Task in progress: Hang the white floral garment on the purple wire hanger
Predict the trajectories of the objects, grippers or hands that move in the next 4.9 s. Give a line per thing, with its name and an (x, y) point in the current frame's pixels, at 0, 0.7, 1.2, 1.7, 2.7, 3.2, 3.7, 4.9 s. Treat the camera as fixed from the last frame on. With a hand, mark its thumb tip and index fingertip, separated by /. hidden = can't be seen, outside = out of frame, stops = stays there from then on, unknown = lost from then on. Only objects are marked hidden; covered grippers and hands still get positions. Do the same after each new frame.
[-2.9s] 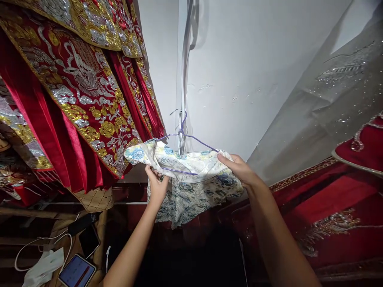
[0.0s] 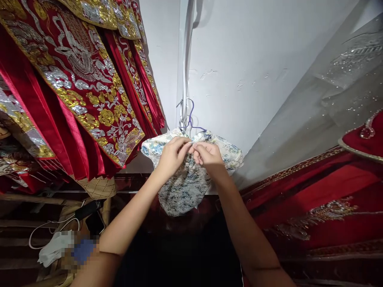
white floral garment: (187, 174) (180, 167) (190, 169) (183, 200) (179, 179) (193, 176) (191, 178) (173, 176)
purple wire hanger: (191, 130) (182, 134) (177, 136) (181, 132) (200, 142) (189, 136) (188, 134) (170, 128)
left hand: (191, 146)/(193, 143) (139, 145)/(141, 145) (151, 162)/(153, 158) (193, 166)/(196, 169) (161, 146)/(165, 142) (153, 136)/(154, 135) (154, 140)/(156, 139) (169, 115)/(162, 119)
right hand: (194, 146)/(191, 153) (194, 176)/(193, 183) (183, 185)/(182, 194) (184, 186)/(180, 182) (202, 170)/(195, 163) (229, 154)/(225, 155) (232, 147)/(223, 151) (221, 138)/(215, 142)

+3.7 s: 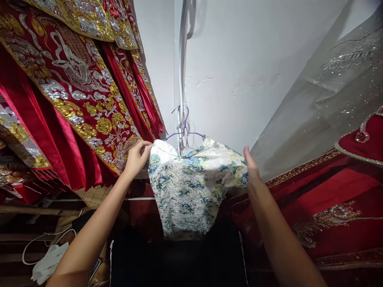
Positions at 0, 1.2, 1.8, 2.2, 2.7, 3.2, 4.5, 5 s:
white floral garment: (190, 183) (172, 183) (190, 179) (177, 173) (165, 175) (181, 170) (174, 172) (176, 166)
purple wire hanger: (186, 140) (167, 134) (180, 140) (176, 138) (176, 138) (176, 138) (176, 138) (169, 138)
left hand: (152, 146)/(153, 144) (165, 121)/(159, 125) (160, 160)/(151, 155) (163, 172)/(165, 167) (168, 187)/(168, 182) (181, 197)/(180, 200) (176, 151)/(176, 151) (135, 162)/(137, 170)
right hand: (229, 152)/(221, 155) (218, 142)/(212, 147) (233, 150)/(225, 155) (215, 171)/(213, 172) (176, 189)/(176, 201) (183, 169)/(183, 178) (177, 150)/(177, 159) (179, 174)/(181, 183)

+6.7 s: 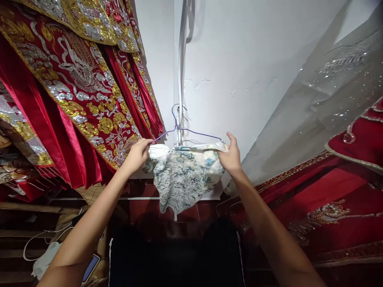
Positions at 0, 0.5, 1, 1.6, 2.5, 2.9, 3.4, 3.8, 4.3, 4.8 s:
white floral garment: (184, 174) (189, 177) (189, 171) (160, 221) (193, 188) (190, 173) (177, 174) (167, 178) (183, 177) (184, 174)
purple wire hanger: (181, 137) (176, 132) (170, 128) (158, 178) (182, 156) (187, 132) (182, 141) stops
left hand: (150, 147)/(156, 143) (156, 141)/(158, 137) (162, 136)/(161, 132) (168, 150)/(181, 175) (165, 152)/(172, 149) (156, 158)/(144, 146) (163, 179)/(162, 173) (157, 184)/(159, 178) (178, 200)/(178, 196) (193, 201)/(196, 204)

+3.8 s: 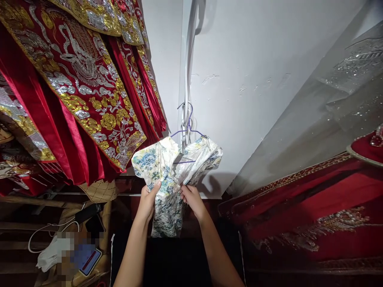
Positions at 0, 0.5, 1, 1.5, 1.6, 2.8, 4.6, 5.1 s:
white floral garment: (171, 177) (187, 176) (188, 174) (190, 174) (189, 174) (188, 208) (198, 182) (187, 181)
left hand: (161, 182)/(162, 177) (180, 199)/(180, 195) (196, 202)/(200, 204) (195, 150)/(196, 145) (197, 152)/(200, 147) (195, 179)/(197, 181) (158, 135)/(157, 137) (163, 134)/(163, 141)
right hand: (181, 185)/(181, 194) (179, 195)/(180, 204) (198, 139)/(195, 147) (197, 152)/(195, 159) (200, 153)/(196, 159) (196, 180)/(187, 181) unknown

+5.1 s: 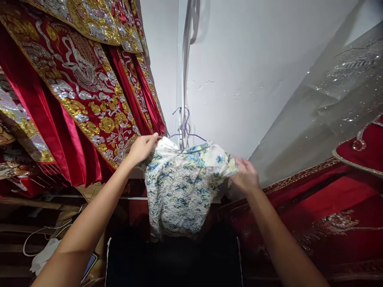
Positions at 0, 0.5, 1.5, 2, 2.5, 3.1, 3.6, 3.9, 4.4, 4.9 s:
white floral garment: (183, 183) (190, 180) (181, 186) (184, 175) (179, 175) (178, 182) (173, 170) (182, 175) (180, 212) (176, 203)
purple wire hanger: (184, 140) (187, 138) (182, 146) (180, 141) (177, 139) (177, 139) (177, 144) (174, 144) (178, 141) (178, 141)
left hand: (159, 137)/(160, 144) (179, 139)/(183, 137) (181, 131)/(178, 138) (173, 149)/(178, 144) (181, 199)/(182, 199) (173, 168)/(174, 158) (131, 150)/(135, 153) (155, 175)/(155, 178) (184, 188)/(188, 181) unknown
right hand: (234, 156)/(221, 158) (229, 176)/(223, 175) (198, 189)/(196, 196) (177, 182)/(177, 193) (178, 190)/(178, 201) (178, 150)/(176, 157) (178, 177)/(176, 184) (178, 187)/(179, 195) (179, 194)/(179, 193) (190, 163)/(185, 155)

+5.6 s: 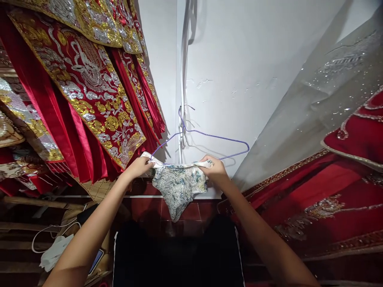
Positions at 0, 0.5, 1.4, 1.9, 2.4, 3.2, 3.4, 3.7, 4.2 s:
white floral garment: (178, 185) (178, 187) (188, 179) (180, 189) (167, 221) (174, 175) (168, 173) (165, 176) (167, 177)
purple wire hanger: (194, 145) (192, 144) (180, 138) (157, 153) (173, 177) (177, 135) stops
left hand: (155, 162)/(149, 166) (155, 147)/(161, 142) (151, 142)/(154, 142) (163, 140)/(162, 145) (195, 165)/(197, 158) (154, 181)/(157, 180) (155, 185)/(158, 182) (153, 187)/(157, 182) (151, 187)/(143, 183)
right hand: (200, 167)/(202, 166) (207, 167)/(209, 151) (233, 146)/(222, 145) (202, 172)/(189, 170) (179, 174)/(183, 150) (189, 172)/(190, 167) (180, 178)/(178, 189) (175, 178)/(175, 187) (180, 188)/(182, 195)

